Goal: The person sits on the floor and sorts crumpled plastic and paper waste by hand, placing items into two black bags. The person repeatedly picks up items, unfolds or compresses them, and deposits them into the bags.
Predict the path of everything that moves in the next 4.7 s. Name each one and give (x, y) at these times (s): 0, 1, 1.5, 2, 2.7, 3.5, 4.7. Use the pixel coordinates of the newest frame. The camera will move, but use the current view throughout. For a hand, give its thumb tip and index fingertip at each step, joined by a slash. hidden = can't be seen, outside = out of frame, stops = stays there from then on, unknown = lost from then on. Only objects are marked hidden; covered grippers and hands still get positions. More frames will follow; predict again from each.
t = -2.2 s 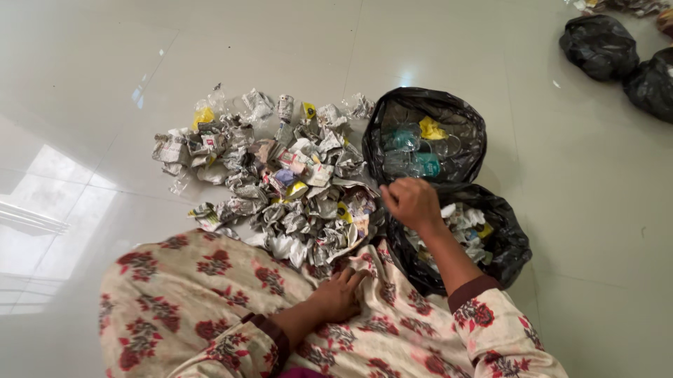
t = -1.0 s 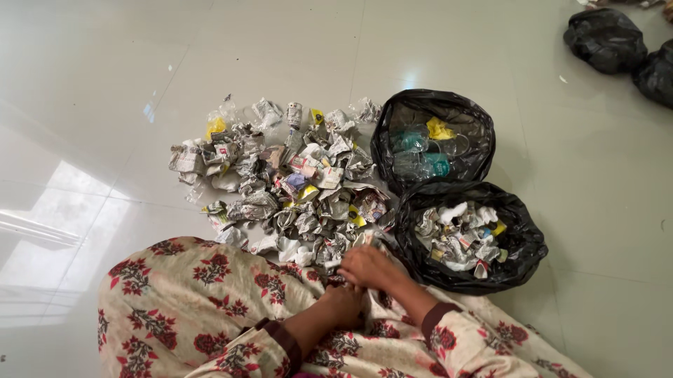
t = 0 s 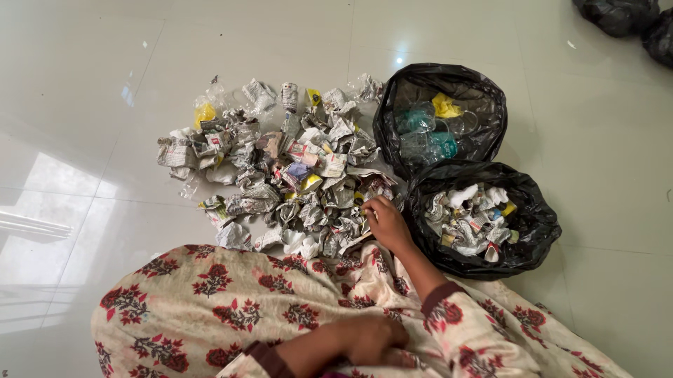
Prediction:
yellow paper cup: (360, 201) (363, 218) (364, 195) (380, 220) (363, 224) (362, 231) (357, 232)
left hand: (405, 367)/(397, 353) (372, 260)/(365, 260) (388, 314)/(396, 288) (386, 270)/(384, 258) (357, 222)/(358, 211) (353, 229)/(360, 216) (350, 238)/(357, 219)
right hand: (368, 215)/(366, 212) (360, 232)/(360, 213) (369, 212)/(373, 196) (386, 231)/(384, 222) (379, 230)/(378, 219) (368, 234)/(371, 226) (363, 239)/(362, 224)

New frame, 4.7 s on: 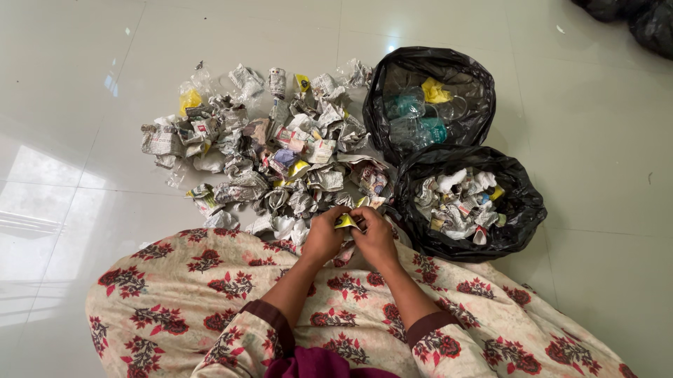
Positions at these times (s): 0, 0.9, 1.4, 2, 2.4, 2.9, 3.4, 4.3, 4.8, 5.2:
yellow paper cup: (346, 220) (355, 211) (356, 206) (356, 209) (358, 211) (407, 188) (490, 191) stops
yellow paper cup: (299, 168) (299, 168) (299, 168) (299, 168) (299, 168) (299, 168) (299, 168) (299, 168) (299, 168) (324, 170)
left hand: (341, 228)/(348, 209) (351, 222)/(352, 199) (355, 224)/(351, 201) (354, 224)/(349, 207) (351, 221)/(346, 217) (346, 217)/(342, 214) (345, 221)/(342, 219) (315, 193)/(305, 178) (318, 192)/(294, 169) (333, 197)/(323, 174)
right hand: (354, 229)/(353, 214) (359, 219)/(356, 198) (358, 214)/(359, 204) (360, 212)/(357, 203) (359, 212)/(356, 206) (401, 191)/(403, 188) (477, 203)/(496, 205) (389, 202)/(386, 197) (385, 205)/(382, 200) (379, 205)/(377, 198)

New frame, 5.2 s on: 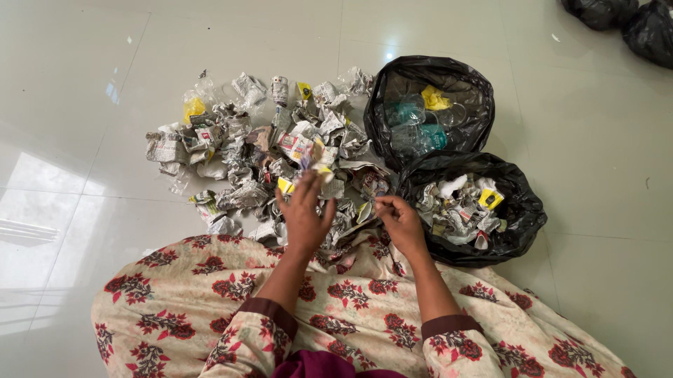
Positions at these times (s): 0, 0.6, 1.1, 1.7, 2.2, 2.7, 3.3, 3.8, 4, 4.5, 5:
yellow paper cup: (323, 172) (367, 209) (365, 216) (355, 220) (357, 217) (365, 218) (354, 205) stops
left hand: (331, 200)/(322, 177) (360, 223)/(354, 211) (368, 230)/(358, 209) (348, 224)/(349, 211) (354, 225)/(349, 200) (364, 238)/(365, 202) (349, 218)/(347, 197) (349, 217)/(352, 205) (349, 217)/(351, 207) (355, 221)/(351, 219) (351, 220)/(356, 215)
right hand: (377, 207)/(375, 201) (365, 216)/(363, 191) (370, 226)/(362, 200) (364, 225)/(357, 207) (366, 224)/(358, 202) (370, 219)/(364, 202) (357, 219)/(355, 198) (355, 220)/(355, 203) (355, 219)/(356, 207) (358, 215)/(358, 210) (357, 217)/(356, 215)

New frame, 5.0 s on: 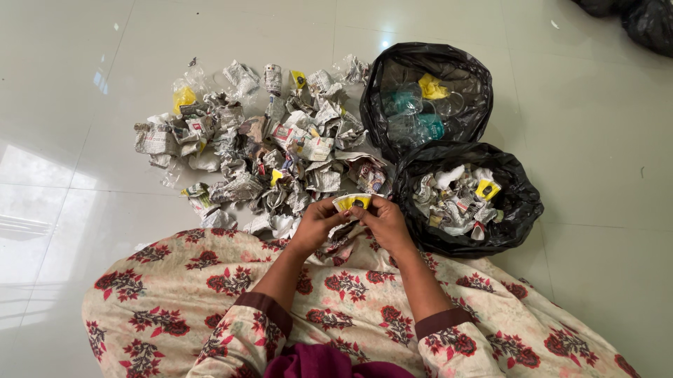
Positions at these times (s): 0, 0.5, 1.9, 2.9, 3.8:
yellow paper cup: (352, 203) (365, 196) (492, 197) (498, 208) (498, 208)
left hand: (348, 213)/(353, 209) (340, 205)/(344, 207) (343, 217)/(343, 215) (264, 190)/(269, 181) (282, 194)/(279, 186)
right hand: (354, 210)/(353, 209) (368, 199)/(362, 198) (465, 202)/(486, 198) (391, 192)/(390, 185) (377, 196)/(376, 190)

